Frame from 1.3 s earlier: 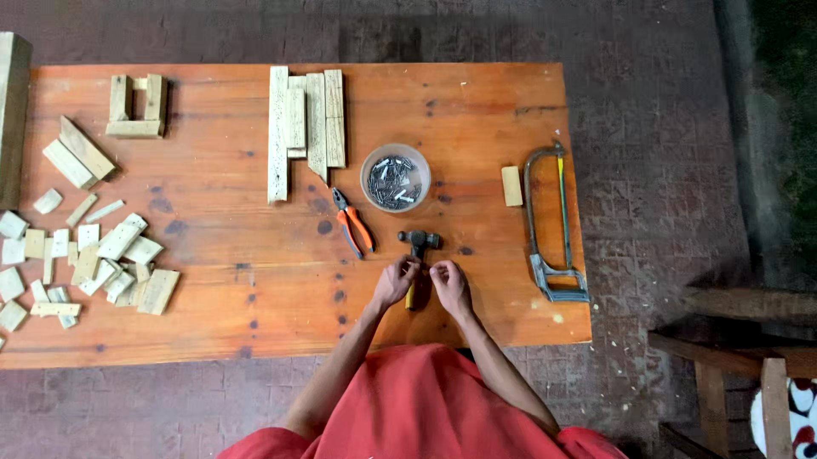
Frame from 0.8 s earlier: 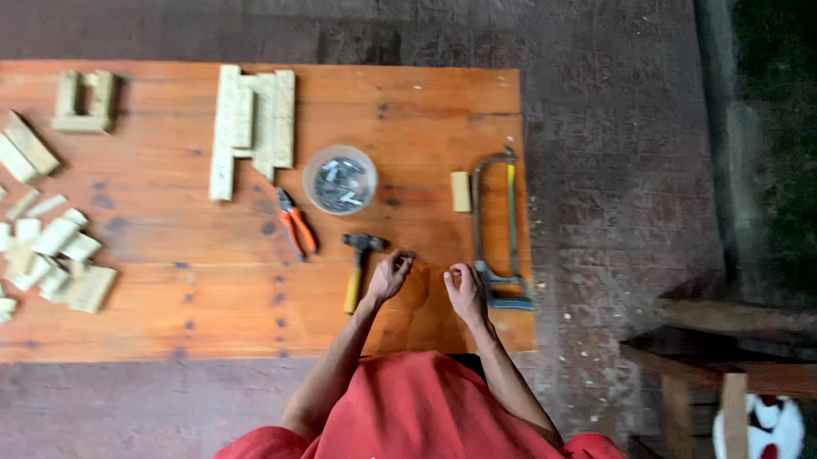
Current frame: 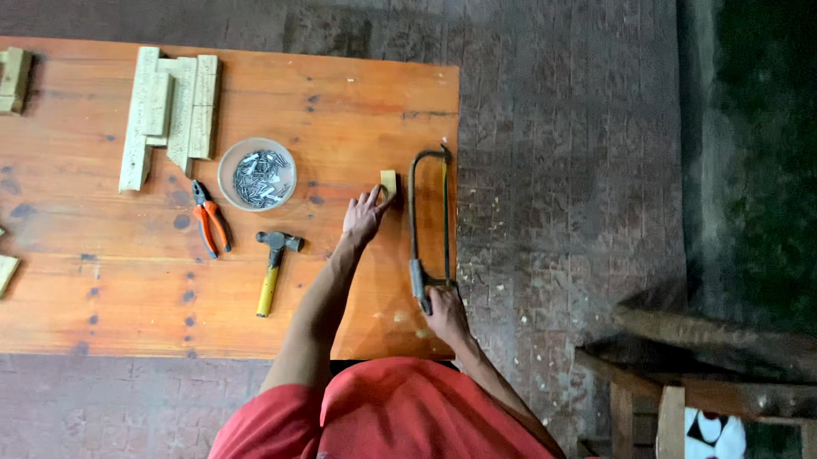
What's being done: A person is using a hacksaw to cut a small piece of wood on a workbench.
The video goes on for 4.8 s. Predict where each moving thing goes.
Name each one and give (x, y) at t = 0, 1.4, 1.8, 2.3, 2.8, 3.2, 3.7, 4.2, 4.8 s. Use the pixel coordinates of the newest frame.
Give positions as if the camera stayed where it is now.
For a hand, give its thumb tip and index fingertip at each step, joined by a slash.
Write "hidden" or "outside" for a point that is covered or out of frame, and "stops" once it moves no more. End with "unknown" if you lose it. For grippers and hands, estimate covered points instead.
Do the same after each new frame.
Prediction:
metal hacksaw with gray handle: (430, 232) (496, 176) (494, 169) (495, 171) (493, 173) (491, 172) (494, 150) (492, 147) (477, 132)
small tan wood block: (388, 186) (454, 163) stops
left hand: (377, 215)/(394, 196) (441, 176)/(452, 159) (448, 166)/(444, 148) (450, 169)/(442, 153) stops
right hand: (420, 306)/(427, 298) (493, 216)/(489, 236) (491, 212)/(486, 238) (491, 216)/(485, 240) (489, 221)/(483, 245) (483, 220)/(478, 243) (488, 189)/(488, 216) (485, 180)/(484, 202) (471, 157)/(469, 172)

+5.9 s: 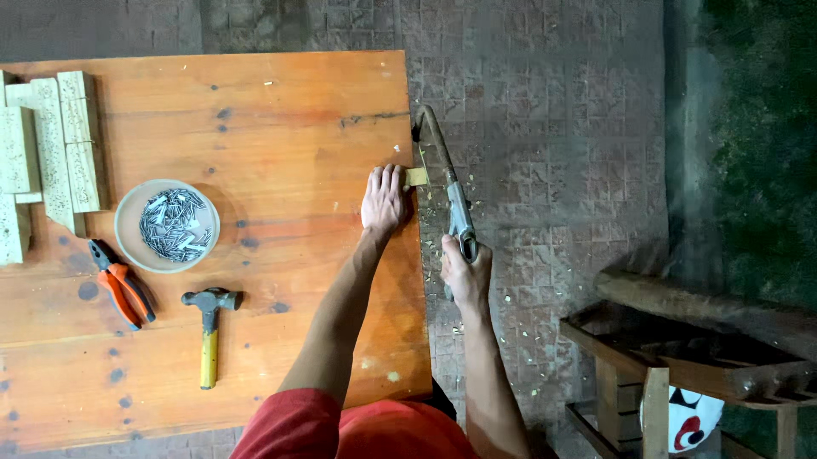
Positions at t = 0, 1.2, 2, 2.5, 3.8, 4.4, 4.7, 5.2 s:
metal hacksaw with gray handle: (449, 186) (450, 187) (446, 188) (442, 171) (435, 179) (444, 179) (451, 205) (441, 170)
left hand: (410, 186)/(400, 167) (409, 188)/(401, 169) (411, 187)/(400, 166) (410, 185)/(400, 165) (411, 189)/(402, 167) (407, 193)/(403, 169) (407, 199)/(403, 176) (411, 202)/(403, 179)
right hand: (444, 237)/(448, 263) (444, 235)/(445, 262) (433, 243)/(436, 269) (427, 220)/(429, 244) (428, 225)/(429, 253) (434, 233)/(437, 257) (444, 258)/(448, 289) (432, 214)/(430, 231)

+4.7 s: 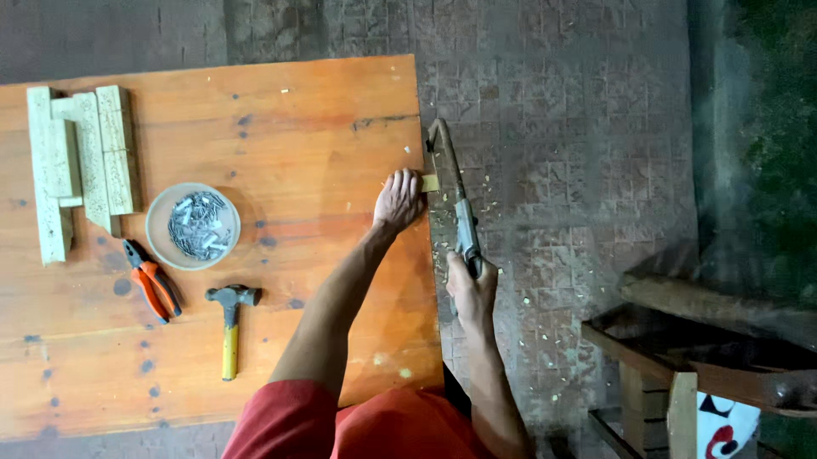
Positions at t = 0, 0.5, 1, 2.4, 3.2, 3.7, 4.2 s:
metal hacksaw with gray handle: (457, 200) (448, 167) (463, 198) (457, 199) (446, 177) (445, 163) (451, 208)
right hand: (451, 252)/(455, 282) (440, 210)/(439, 226) (457, 247)/(459, 269) (443, 249)/(447, 276) (434, 224)/(436, 237) (439, 207)/(439, 221) (445, 261)/(448, 286)

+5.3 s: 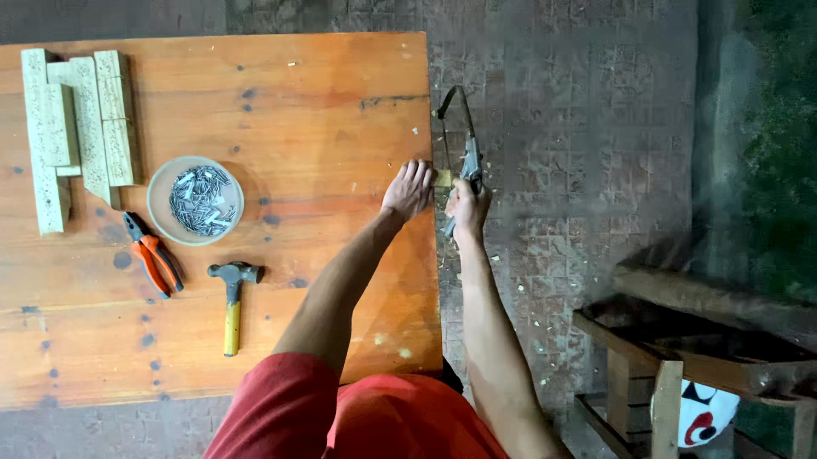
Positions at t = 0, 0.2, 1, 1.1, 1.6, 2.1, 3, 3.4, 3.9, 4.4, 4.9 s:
metal hacksaw with gray handle: (463, 147) (462, 146) (466, 214) (465, 213) (459, 202) (462, 196) (459, 170) (460, 171) (460, 173) (462, 182) (464, 165)
left hand: (433, 192)/(429, 170) (432, 190)/(427, 170) (424, 184)/(424, 161) (419, 187)/(423, 157) (428, 185)/(420, 160) (430, 185)/(421, 160) (434, 181)/(424, 159) (432, 178)/(424, 159) (432, 173)/(420, 159) (430, 174)/(419, 160) (434, 180)/(423, 163)
right hand: (455, 180)/(455, 198) (447, 188)/(448, 204) (451, 274)/(456, 301) (451, 273)/(454, 298) (447, 260)/(452, 292) (451, 249)/(454, 277) (445, 220)/(447, 241) (446, 222)/(447, 248) (444, 226)/(445, 252) (448, 238)/(448, 262) (447, 215)/(448, 229)

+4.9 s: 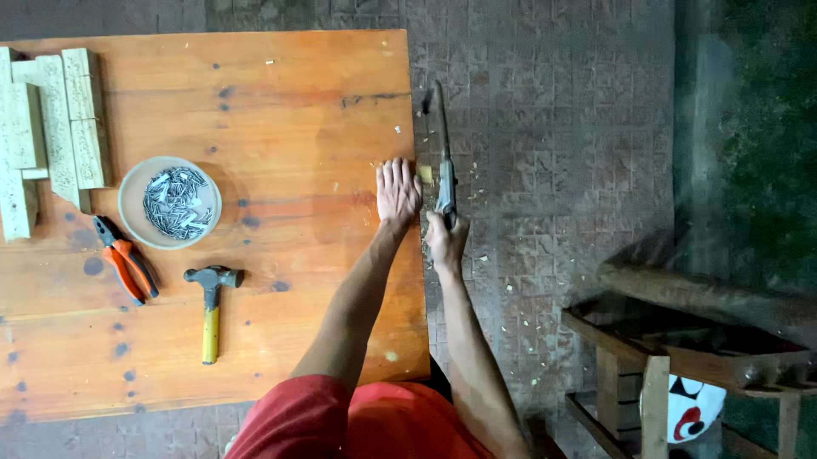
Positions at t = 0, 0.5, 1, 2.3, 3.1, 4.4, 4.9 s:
metal hacksaw with gray handle: (444, 161) (448, 163) (446, 166) (450, 175) (449, 168) (452, 189) (451, 163)
right hand: (429, 211)/(430, 225) (436, 216)/(437, 233) (432, 219)/(434, 236) (432, 227)/(435, 251) (437, 214)/(441, 233) (438, 248)/(438, 273) (443, 203)/(451, 224)

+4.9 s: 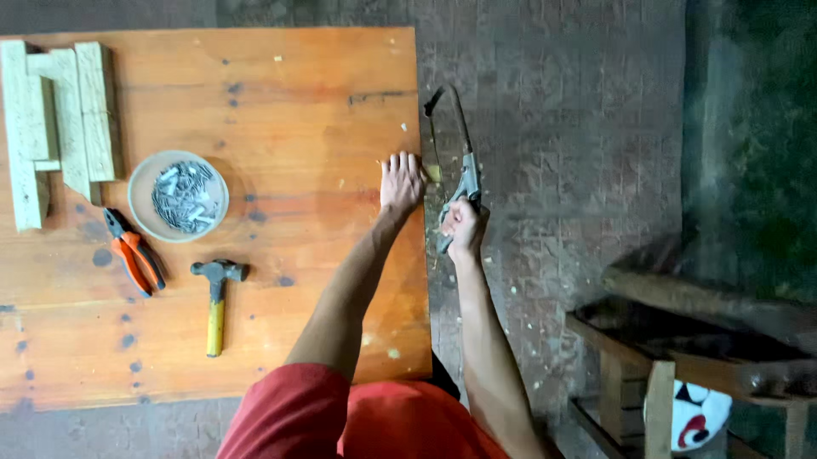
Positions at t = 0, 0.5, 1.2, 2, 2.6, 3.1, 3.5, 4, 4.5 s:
metal hacksaw with gray handle: (460, 161) (451, 141) (460, 165) (460, 195) (450, 139) (459, 195) (454, 144) (465, 204) (452, 140)
right hand: (451, 201)/(458, 221) (442, 179)/(447, 196) (454, 212)/(462, 230) (443, 259)/(452, 280) (442, 179)/(447, 194) (445, 253)/(451, 273) (447, 176)/(448, 194) (455, 259)/(458, 277) (441, 170)/(447, 183)

